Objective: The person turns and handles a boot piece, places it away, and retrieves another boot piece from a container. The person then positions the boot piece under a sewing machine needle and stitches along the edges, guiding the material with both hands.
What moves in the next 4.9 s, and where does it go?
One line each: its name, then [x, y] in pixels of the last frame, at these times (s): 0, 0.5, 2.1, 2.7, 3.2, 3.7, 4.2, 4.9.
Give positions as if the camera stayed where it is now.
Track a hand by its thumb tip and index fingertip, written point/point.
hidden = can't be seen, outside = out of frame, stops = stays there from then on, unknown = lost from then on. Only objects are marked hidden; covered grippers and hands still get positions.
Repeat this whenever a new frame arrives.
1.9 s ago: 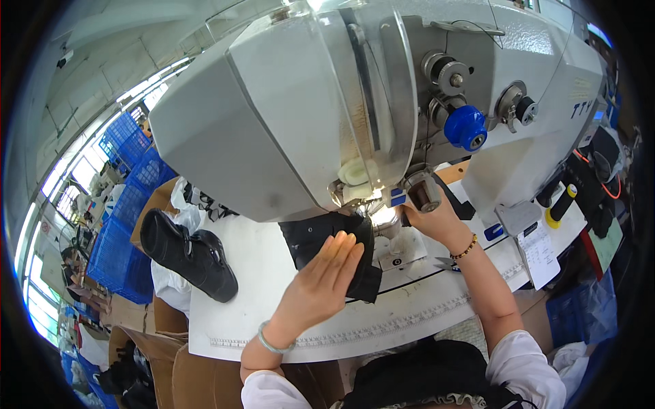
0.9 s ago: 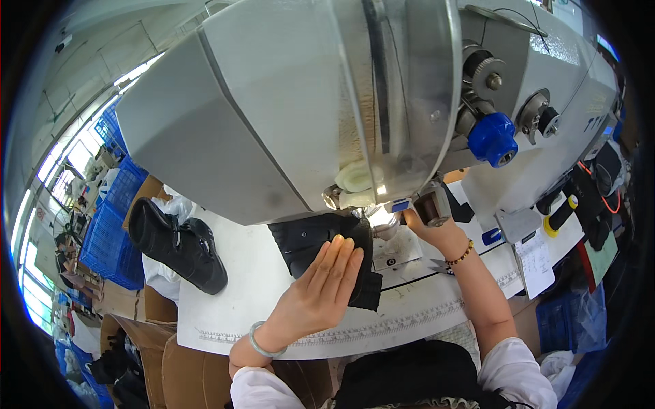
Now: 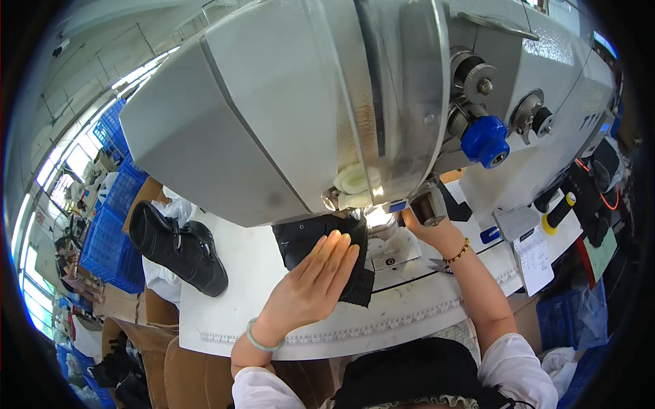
left hand: [321, 277]/[351, 247] [320, 273]/[348, 247] [329, 262]/[342, 240] [321, 270]/[350, 243] [323, 263]/[348, 239] [324, 262]/[348, 239] [322, 263]/[338, 234] [339, 274]/[351, 248]
right hand: [399, 203]/[399, 202] [398, 207]/[398, 202] [352, 248]/[351, 261] [358, 260]/[350, 260] [354, 274]/[341, 244] [347, 280]/[335, 252] [349, 266]/[338, 248] [357, 270]/[346, 255]

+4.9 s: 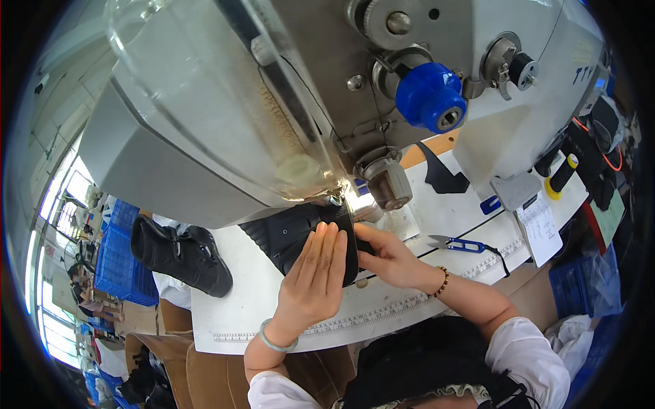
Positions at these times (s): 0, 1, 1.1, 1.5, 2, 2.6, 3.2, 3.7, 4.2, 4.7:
black leather boot upper: [303, 237] [289, 219] [291, 213] [286, 209] [288, 209] [303, 241] [303, 245] [303, 240] [309, 244] [309, 240]
left hand: [329, 263]/[337, 235] [306, 275]/[322, 252] [310, 272]/[322, 250] [301, 280]/[310, 254] [290, 277]/[310, 254] [277, 277]/[288, 261] [276, 280]/[287, 265] [282, 280]/[295, 263] [288, 280]/[297, 261] [286, 270]/[297, 252]
right hand: [348, 256]/[336, 242] [371, 273]/[334, 262] [361, 260]/[330, 255] [371, 251]/[349, 250] [373, 255]/[340, 255] [356, 250]/[345, 253] [365, 239]/[342, 245] [364, 241]/[350, 249] [360, 246]/[359, 251] [355, 230]/[352, 236]

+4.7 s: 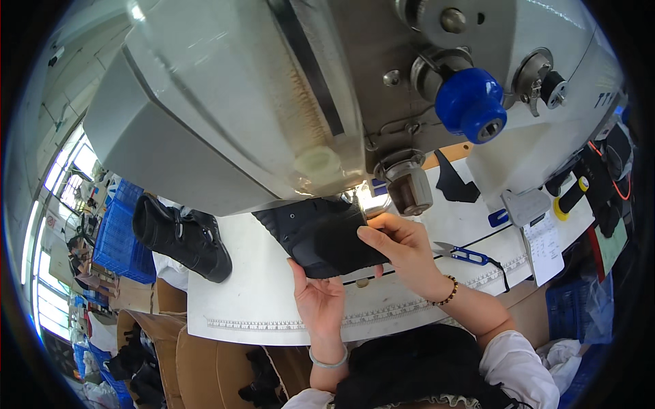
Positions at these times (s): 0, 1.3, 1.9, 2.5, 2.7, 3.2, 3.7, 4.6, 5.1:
black leather boot upper: [315, 234] [309, 230] [307, 228] [309, 225] [307, 224] [305, 223] [305, 218] [303, 218] [297, 223]
blue thread snips: [465, 255] [465, 255] [465, 255] [465, 255] [465, 255] [465, 255] [465, 255] [409, 225] [394, 218]
left hand: [289, 262]/[301, 245] [346, 256]/[358, 242] [345, 256]/[359, 244] [345, 239]/[356, 227] [345, 238]/[356, 226] [345, 236]/[355, 226] [344, 231]/[352, 217] [353, 230]/[354, 225] [351, 230]/[354, 229]
right hand: [364, 230]/[359, 235] [378, 231]/[372, 245] [379, 240]/[363, 227] [388, 237]/[396, 218] [398, 237]/[392, 220] [383, 236]/[374, 224] [430, 241]/[425, 222] [412, 240]/[408, 207] [406, 229]/[400, 208]

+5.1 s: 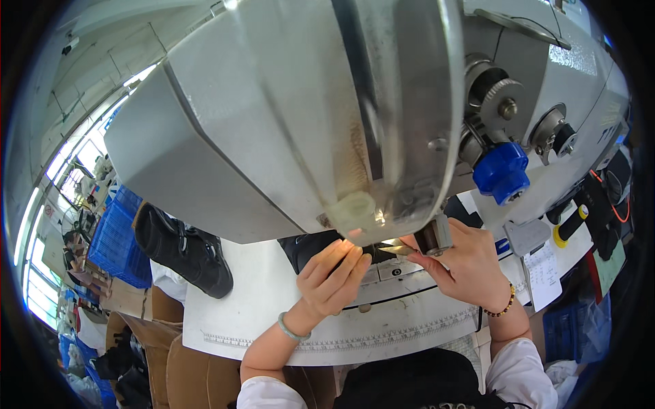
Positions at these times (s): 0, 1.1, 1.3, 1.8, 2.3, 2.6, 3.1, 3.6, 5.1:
black leather boot upper: [307, 248] [305, 243] [304, 244] [300, 243] [292, 246] [286, 249] [284, 259] [277, 264] [279, 265]
blue thread snips: [403, 248] [400, 251] [399, 249] [394, 239] [393, 239] [394, 238] [393, 232] [455, 247] [467, 268]
left hand: [360, 258]/[363, 258] [351, 255]/[358, 248] [353, 255]/[358, 249] [350, 248]/[358, 240] [345, 254]/[355, 239] [340, 261]/[353, 244] [346, 268]/[355, 242] [328, 293]/[333, 266] [347, 253]/[327, 217]
right hand: [414, 260]/[409, 239] [410, 262]/[405, 242] [410, 261]/[405, 238] [408, 251]/[410, 236] [407, 245]/[409, 231] [406, 245]/[411, 230] [404, 240]/[406, 223] [446, 260]/[453, 234] [346, 266]/[355, 274]

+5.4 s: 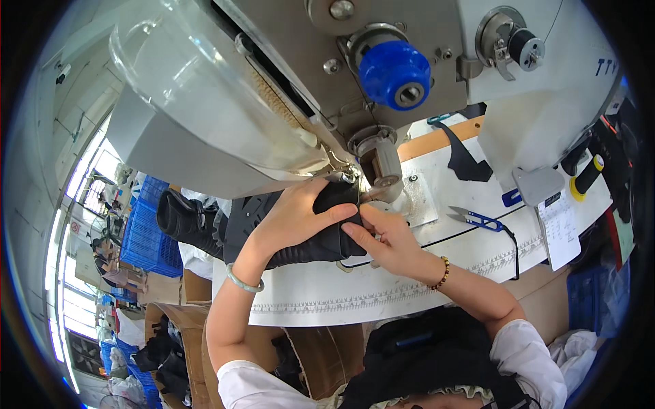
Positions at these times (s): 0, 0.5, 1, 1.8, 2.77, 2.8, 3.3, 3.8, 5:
black leather boot upper: [287, 225] [285, 231] [291, 244] [303, 256] [304, 257] [306, 255] [302, 255] [304, 252] [299, 249]
left hand: [353, 210]/[335, 184] [357, 216]/[336, 195] [365, 208]/[333, 188] [361, 215]/[355, 195] [352, 215]/[347, 185] [350, 215]/[344, 185] [349, 217]/[340, 194] [348, 211]/[346, 182] [348, 201]/[348, 189]
right hand: [349, 230]/[369, 232] [350, 234]/[367, 234] [357, 236]/[356, 222] [363, 230]/[366, 233] [362, 220]/[355, 217] [363, 219]/[355, 216] [363, 218]/[357, 212] [363, 228]/[361, 226] [364, 224]/[365, 226]

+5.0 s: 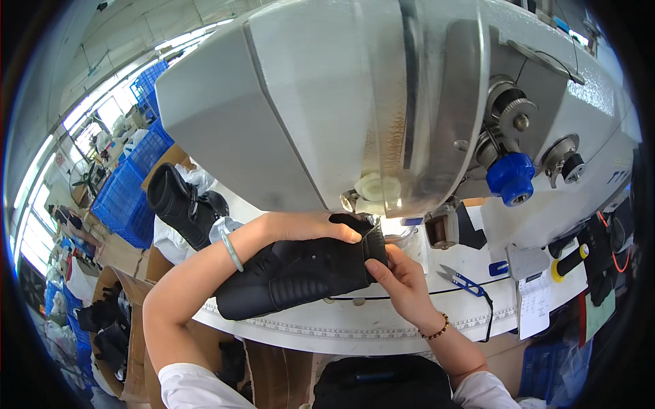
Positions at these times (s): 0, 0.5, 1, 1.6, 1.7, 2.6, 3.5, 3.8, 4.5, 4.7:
black leather boot upper: [297, 271] [300, 290] [306, 289] [346, 310] [346, 310] [352, 315] [348, 312] [347, 313] [331, 300] [328, 298]
left hand: [362, 239]/[358, 226] [361, 242]/[362, 226] [352, 229]/[360, 221] [361, 235]/[339, 253] [359, 237]/[344, 253] [356, 229]/[361, 224] [364, 258]/[352, 248] [364, 258]/[350, 246] [360, 247]/[352, 236] [359, 243]/[348, 229]
right hand: [368, 264]/[366, 265] [379, 259]/[372, 265] [382, 257]/[370, 258] [404, 243]/[394, 246] [406, 241]/[396, 243] [403, 237]/[397, 242] [408, 235]/[402, 237] [405, 234]/[400, 237] [407, 230]/[403, 241] [407, 228]/[403, 242]

